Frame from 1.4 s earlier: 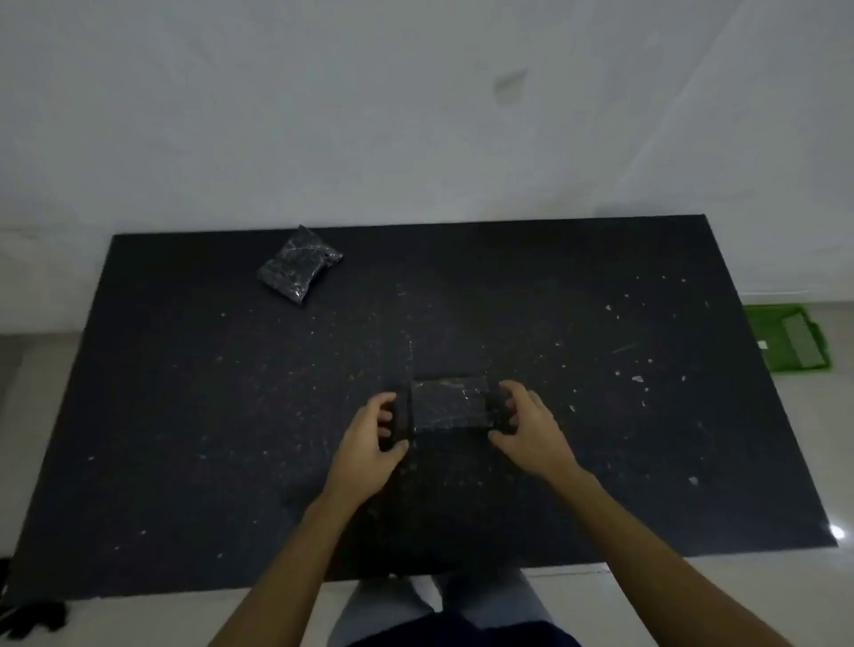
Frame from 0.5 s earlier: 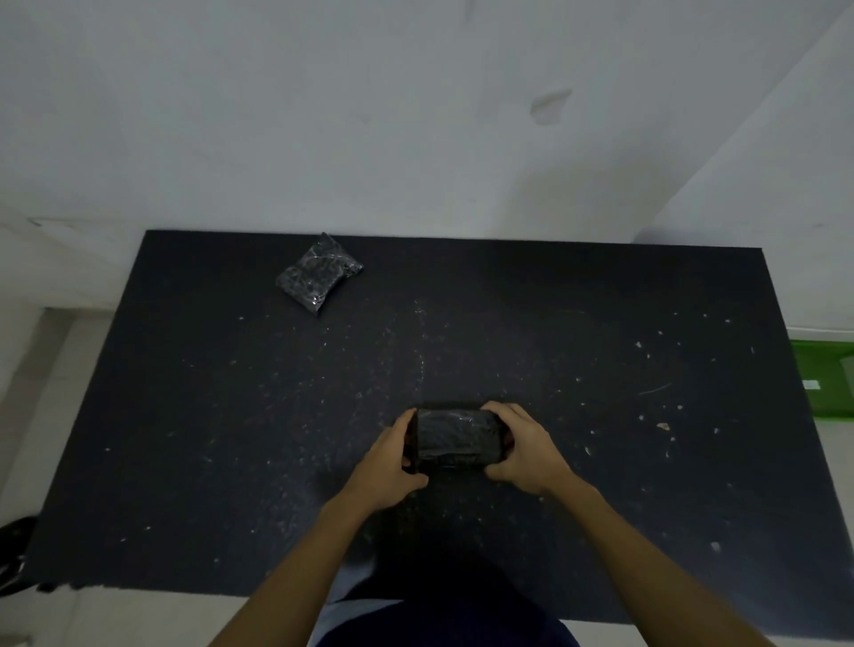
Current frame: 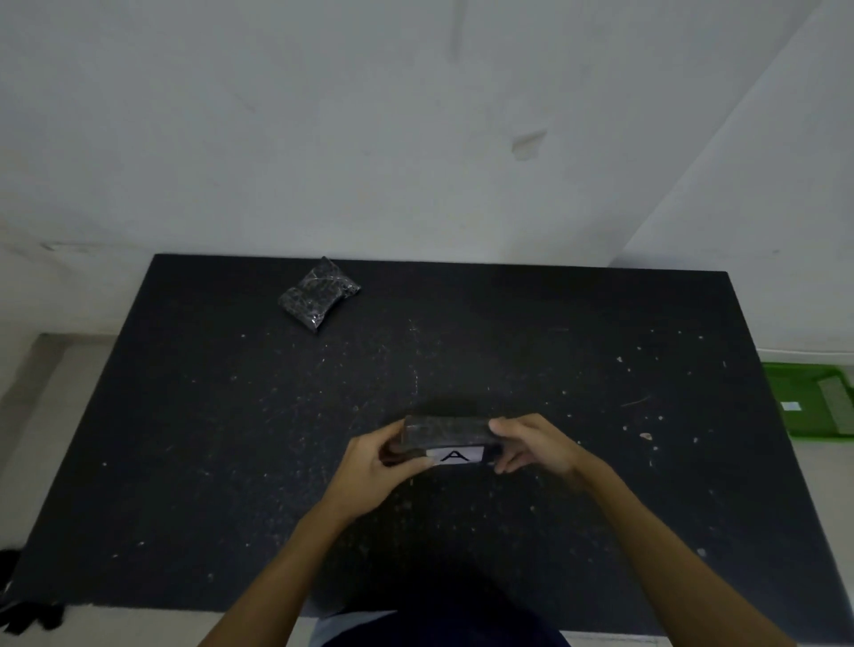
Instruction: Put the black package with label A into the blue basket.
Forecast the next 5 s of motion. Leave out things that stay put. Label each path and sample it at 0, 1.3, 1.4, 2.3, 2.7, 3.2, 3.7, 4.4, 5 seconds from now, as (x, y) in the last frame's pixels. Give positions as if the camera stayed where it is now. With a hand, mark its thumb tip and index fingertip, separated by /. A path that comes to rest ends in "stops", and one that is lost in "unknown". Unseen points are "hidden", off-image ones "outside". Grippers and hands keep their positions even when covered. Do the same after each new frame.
black rectangular package labeled A: (450, 440) (514, 524) (547, 544) outside outside outside outside (675, 401) (664, 379)
left hand: (428, 462)/(425, 425) (485, 518)/(489, 502) (516, 532)/(519, 516) outside outside outside (844, 418)/(833, 416) (660, 402)/(658, 408) (650, 382)/(645, 376)
right hand: (483, 426)/(478, 444) (552, 534)/(539, 524) (587, 554)/(573, 540) outside outside outside outside (683, 400)/(677, 403) (670, 385)/(667, 381)

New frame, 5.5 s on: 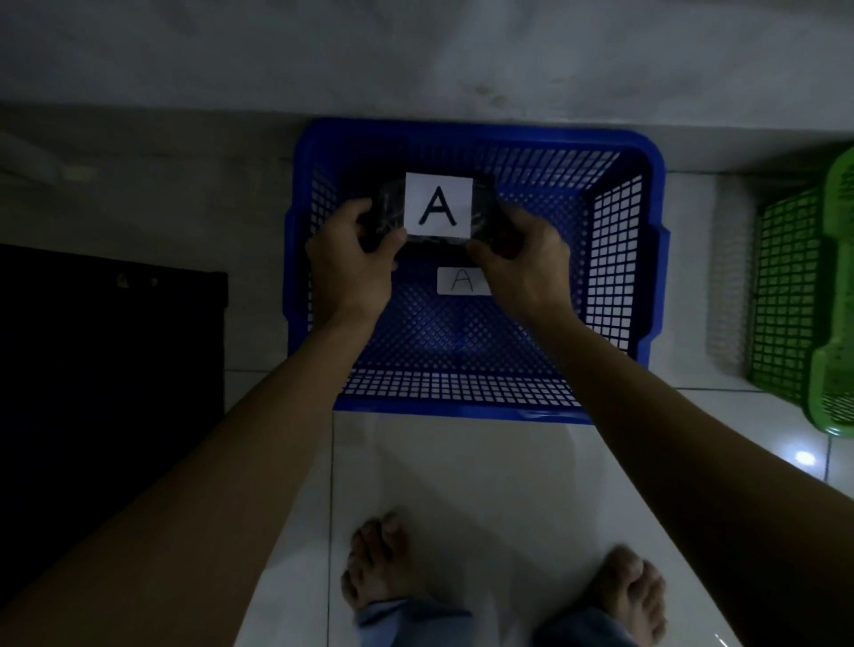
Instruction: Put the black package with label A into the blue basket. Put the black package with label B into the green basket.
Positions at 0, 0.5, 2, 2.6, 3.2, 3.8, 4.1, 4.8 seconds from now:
black rectangular package labeled A: (438, 208) (416, 209) stops
left hand: (398, 227)/(369, 193) (398, 270)/(394, 219) unknown
right hand: (474, 236)/(489, 206) (479, 252)/(478, 225) unknown

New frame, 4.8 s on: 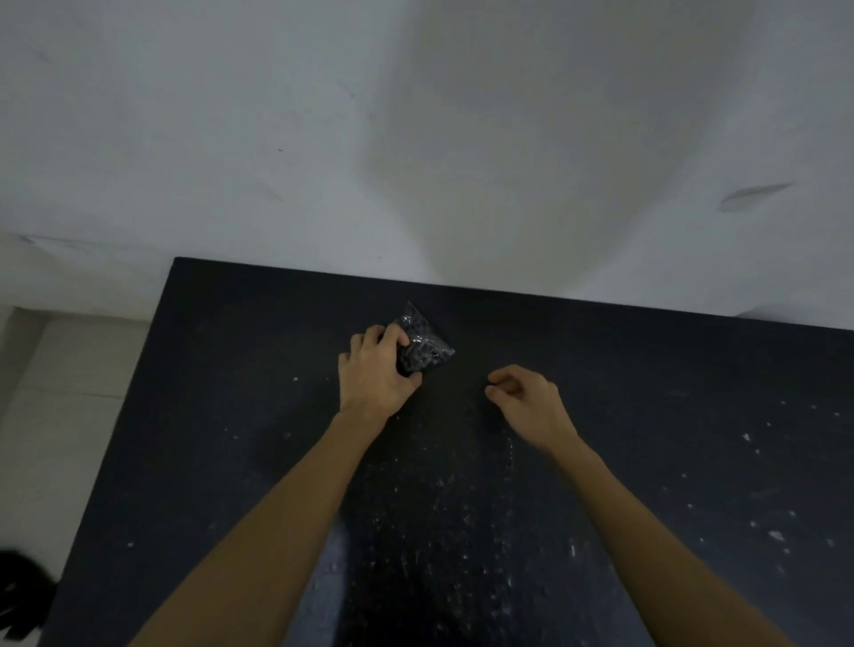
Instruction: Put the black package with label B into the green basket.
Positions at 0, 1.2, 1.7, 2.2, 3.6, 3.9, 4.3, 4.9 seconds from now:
black plastic pouch labeled B: (411, 344) (618, 520) (651, 583) outside outside outside outside (841, 447)
left hand: (420, 377)/(405, 344) (616, 552)/(597, 505) (667, 622)/(652, 584) outside/(742, 645) outside outside outside (850, 447)/(839, 442)
right hand: (491, 389)/(490, 382) (672, 583)/(672, 551) (695, 588)/(670, 568) outside/(766, 643) outside outside outside outside/(848, 441)

